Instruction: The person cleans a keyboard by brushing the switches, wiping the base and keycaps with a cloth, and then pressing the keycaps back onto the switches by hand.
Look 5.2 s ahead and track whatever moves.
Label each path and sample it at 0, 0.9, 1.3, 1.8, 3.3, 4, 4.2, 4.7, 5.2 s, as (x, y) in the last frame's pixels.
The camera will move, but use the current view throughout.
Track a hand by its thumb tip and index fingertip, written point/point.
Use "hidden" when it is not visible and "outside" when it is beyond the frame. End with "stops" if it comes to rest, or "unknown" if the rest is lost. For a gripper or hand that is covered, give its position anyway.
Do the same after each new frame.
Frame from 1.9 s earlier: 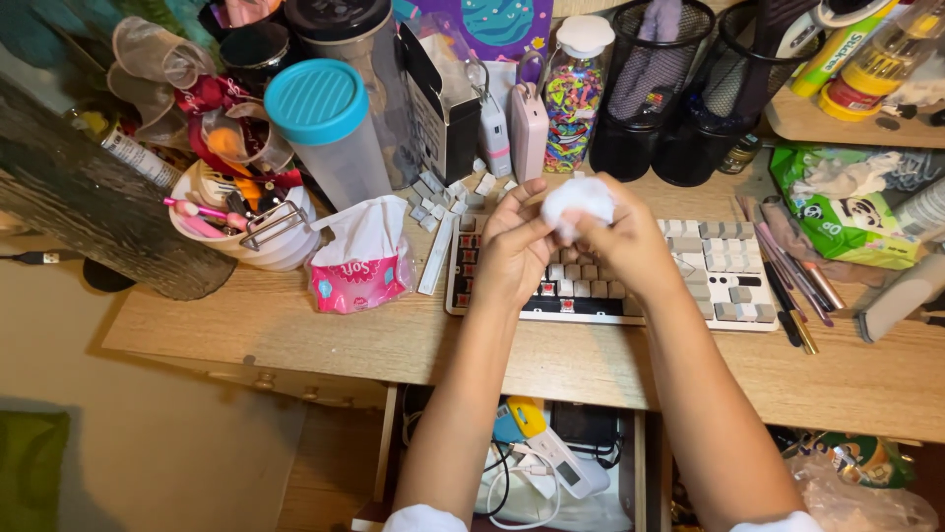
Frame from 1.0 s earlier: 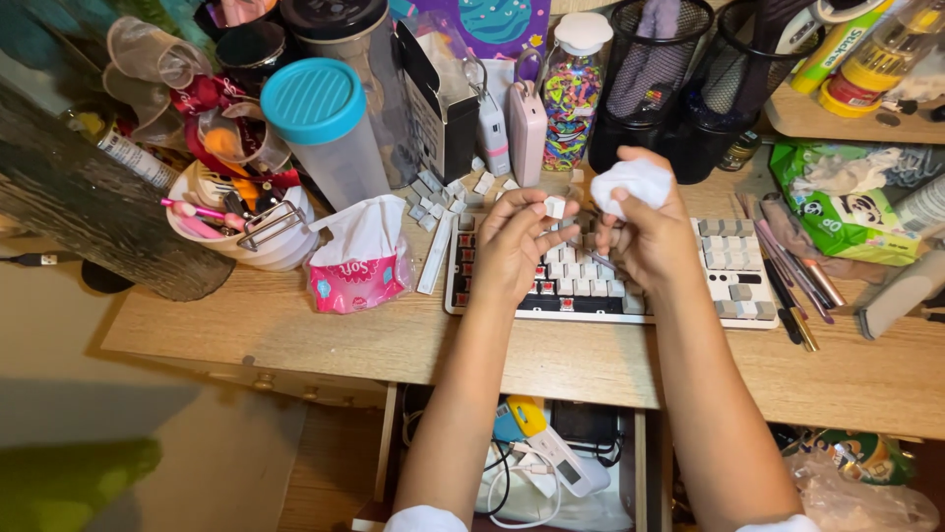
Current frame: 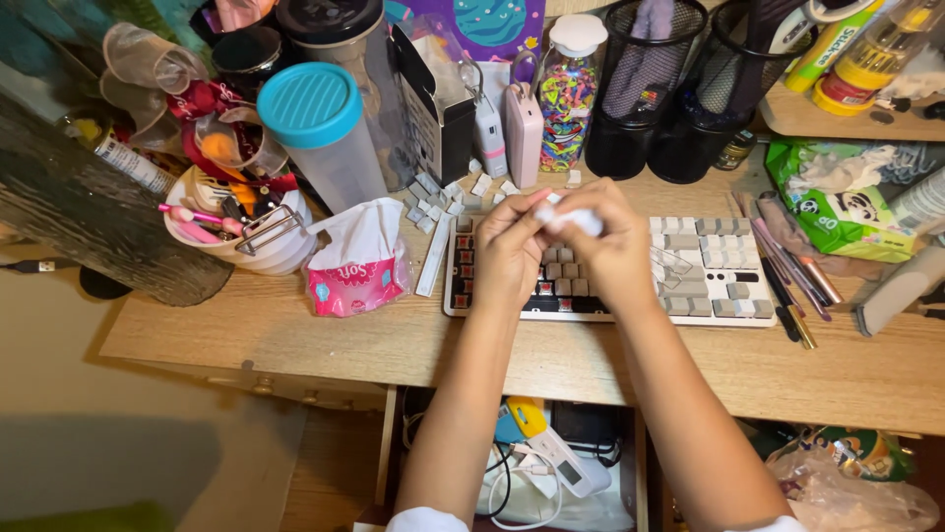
white wet wipe: (573, 220) (593, 221) (605, 215) (600, 215) (578, 215) (565, 238) (617, 203) (587, 221) (572, 228)
white keycap: (548, 205) (568, 226) (567, 211) (574, 227) (556, 212) (550, 207) (543, 207) (551, 214) (543, 224)
left hand: (536, 210)/(543, 196) (567, 243)/(564, 222) (576, 225)/(570, 194) (580, 239)/(572, 209) (542, 213)/(542, 207) (538, 208)/(540, 198) (523, 207)/(532, 196) (542, 214)/(543, 204) (540, 218)/(544, 211)
right hand: (560, 217)/(567, 208) (582, 213)/(587, 208) (598, 210)/(603, 201) (588, 200)/(592, 196) (568, 210)/(565, 199) (564, 225)/(558, 223) (604, 192)/(609, 174) (561, 220)/(569, 213) (555, 227)/(562, 227)

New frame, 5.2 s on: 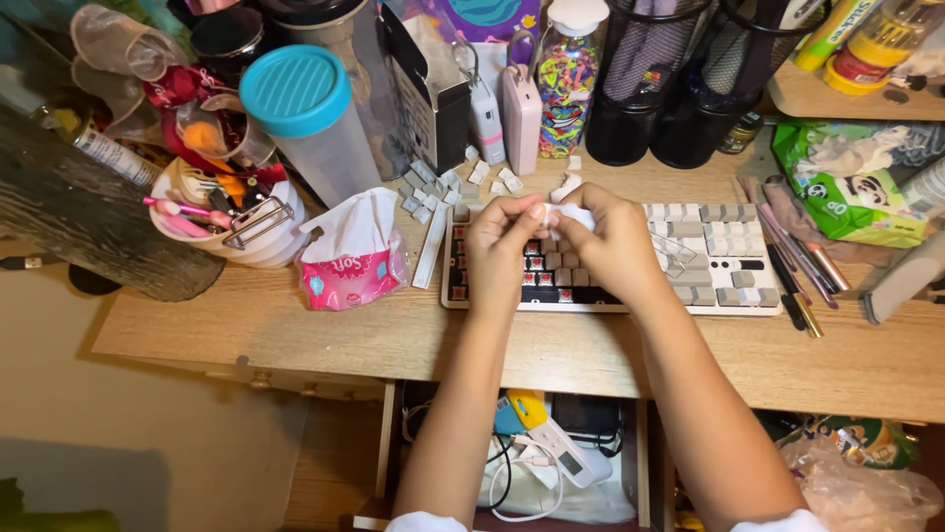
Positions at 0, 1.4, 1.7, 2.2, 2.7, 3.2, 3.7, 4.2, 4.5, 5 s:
white wet wipe: (571, 217) (582, 223) (613, 174) (619, 176) (626, 177) stops
crumpled white tissue: (567, 186) (567, 186) hidden hidden hidden (535, 195) (579, 182) (560, 188) (559, 198) (570, 193)
white keycap: (542, 213) hidden (567, 195) (544, 186) (538, 187) (531, 189) (535, 190) (543, 199) hidden hidden
left hand: (539, 207)/(542, 199) (562, 213)/(561, 207) (562, 197)/(563, 189) (525, 182)/(534, 172) (517, 187)/(525, 166) (515, 184)/(525, 183) (518, 191)/(520, 179) (550, 206)/(545, 199) (545, 205)/(544, 206) (570, 207)/(554, 211)
right hand: (554, 216)/(561, 216) (579, 211)/(571, 216) (605, 174)/(621, 165) (586, 185)/(575, 165) (563, 169)/(566, 153) (537, 193)/(544, 180) (583, 178)/(594, 156) (561, 191)/(560, 179) (566, 190)/(565, 178) (576, 195)/(577, 174)

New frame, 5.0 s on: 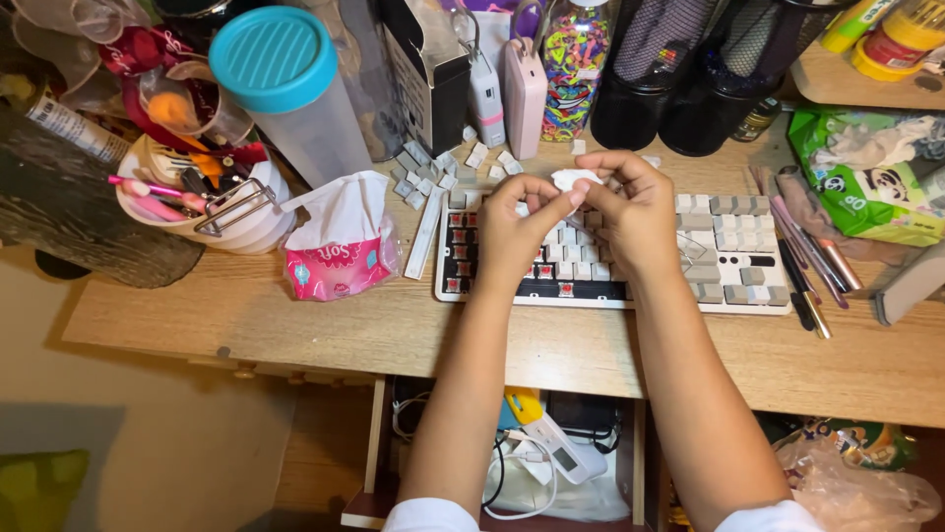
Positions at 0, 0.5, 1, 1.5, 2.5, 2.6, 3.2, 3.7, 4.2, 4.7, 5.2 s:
crumpled white tissue: (576, 182) (570, 191) (578, 190) (578, 193) (612, 185) (615, 186) (619, 188) (604, 200) (613, 183) (625, 203) (604, 204)
left hand: (574, 197)/(557, 201) (548, 184)/(544, 189) (571, 197)/(560, 188) (559, 190)/(555, 201) (550, 171)/(566, 158) (540, 172)/(562, 155) (592, 199)/(600, 157) (587, 202)/(594, 173) (598, 213)/(604, 187) (597, 213)/(598, 177) (582, 218)/(588, 182)
right hand: (581, 184)/(584, 161) (578, 197)/(576, 176) (580, 187)/(584, 182) (581, 196)/(579, 171) (621, 180)/(623, 163) (625, 184)/(624, 167) (615, 189)/(618, 160) (611, 192)/(598, 176) (617, 182)/(600, 180) (637, 196)/(612, 180) (610, 194)/(594, 188)

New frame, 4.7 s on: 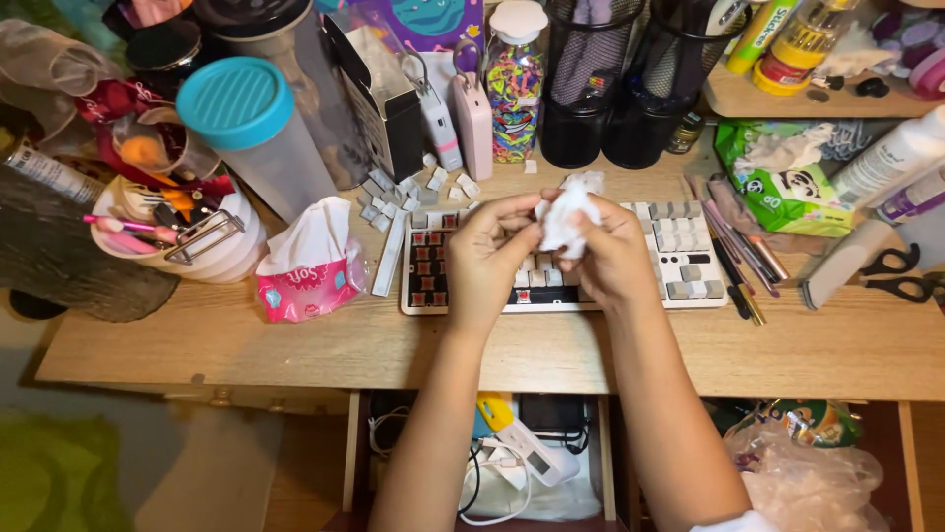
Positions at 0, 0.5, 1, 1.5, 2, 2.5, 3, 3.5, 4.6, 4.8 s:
crumpled white tissue: (565, 217) (546, 220) (557, 200) (561, 231) (553, 239) (584, 204) (561, 236) (549, 239) (581, 232) (574, 240)
white keycap: hidden hidden (540, 221) (540, 228) (535, 226) (530, 224) (522, 231) hidden (528, 235) (530, 236)
left hand: (539, 228)/(537, 195) (525, 233)/(526, 201) (542, 237)/(534, 208) (544, 245)/(539, 207) (537, 243)/(536, 216) (538, 238)/(522, 201) (536, 240)/(531, 207) (529, 248)/(524, 223) stops
right hand: (574, 210)/(552, 198) (550, 210)/(537, 206) (557, 201)/(545, 197) (558, 222)/(555, 204) (551, 231)/(545, 227) (584, 195)/(573, 195) (560, 229)/(560, 227) (539, 232)/(551, 223) (571, 232)/(576, 219) (556, 239)/(560, 229)

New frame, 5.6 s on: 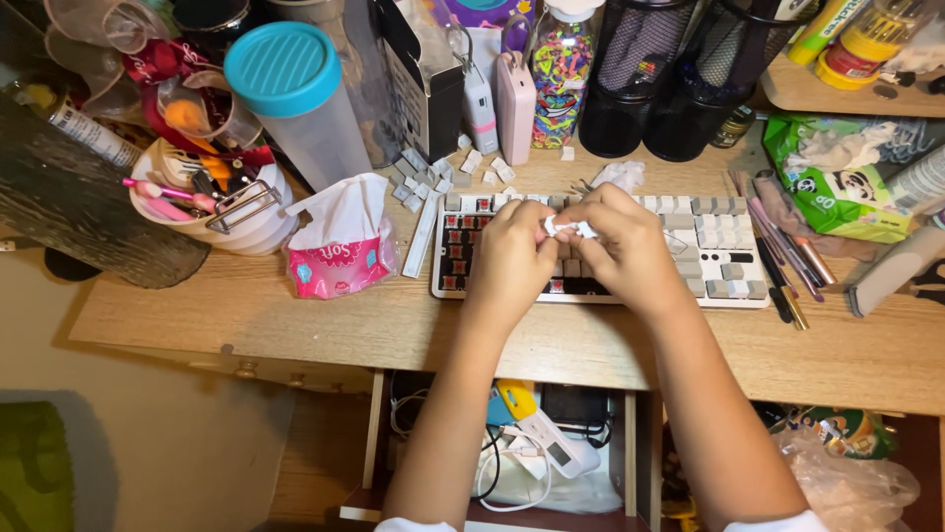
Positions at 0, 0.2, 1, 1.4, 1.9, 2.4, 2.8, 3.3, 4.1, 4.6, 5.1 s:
crumpled white tissue: (576, 229) (572, 220) (578, 219) (568, 220) (566, 213) (612, 195) (585, 216) (576, 218) hidden hidden hidden
white keycap: (551, 225) (545, 222) (546, 220) (544, 220) (543, 225) (554, 220) (550, 223) (535, 209) (519, 167) stops
black wire keycap puller: hidden hidden hidden hidden hidden hidden hidden hidden (597, 189) (609, 200) (543, 156)
left hand: (553, 235)/(547, 221) (545, 226)/(540, 215) (541, 220)/(540, 215) (543, 228)/(538, 213) (539, 222)/(543, 215) (549, 224)/(549, 209) (547, 228)/(545, 211) (538, 216)/(532, 201) (503, 202)/(505, 189) (582, 241)/(585, 226) (540, 199)/(533, 163)
right hand: (564, 234)/(563, 218) (556, 223)/(563, 209) (559, 221)/(559, 208) (575, 231)/(557, 207) (563, 229)/(561, 208) (601, 200)/(595, 197) (576, 221)/(574, 195) (579, 228)/(570, 205) (595, 218)/(608, 215) (622, 219)/(624, 197) (556, 165)/(559, 147)

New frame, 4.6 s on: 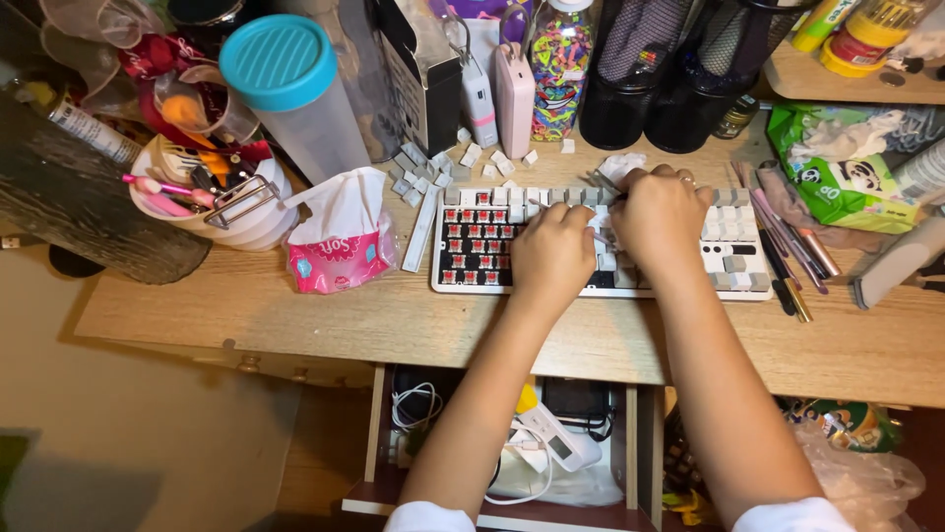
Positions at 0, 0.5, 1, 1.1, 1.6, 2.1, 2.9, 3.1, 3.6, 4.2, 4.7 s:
white keycap: (598, 217) hidden hidden hidden hidden hidden hidden hidden (501, 176) (571, 187) (587, 189)
black wire keycap puller: (611, 189) (547, 143) (499, 147) (501, 144) (503, 146) (512, 155) (508, 158) (508, 151) (517, 137) (616, 114) (655, 188)
left hand: (585, 231)/(588, 216) (542, 189)/(535, 152) (497, 165)/(487, 156) (497, 164)/(490, 155) (500, 173)/(495, 160) (495, 188)/(497, 173) (495, 187)/(494, 174) (498, 184)/(494, 168) (506, 183)/(496, 154) (580, 195)/(575, 163) (586, 197)/(590, 178)
right hand: (625, 209)/(627, 187) (558, 154)/(561, 136) (504, 154)/(501, 135) (505, 159)/(502, 140) (520, 177)/(514, 158) (516, 184)/(524, 177) (508, 179)/(505, 166) (506, 170)/(509, 164) (513, 151)/(520, 149) (597, 144)/(601, 147) (665, 207)/(681, 206)

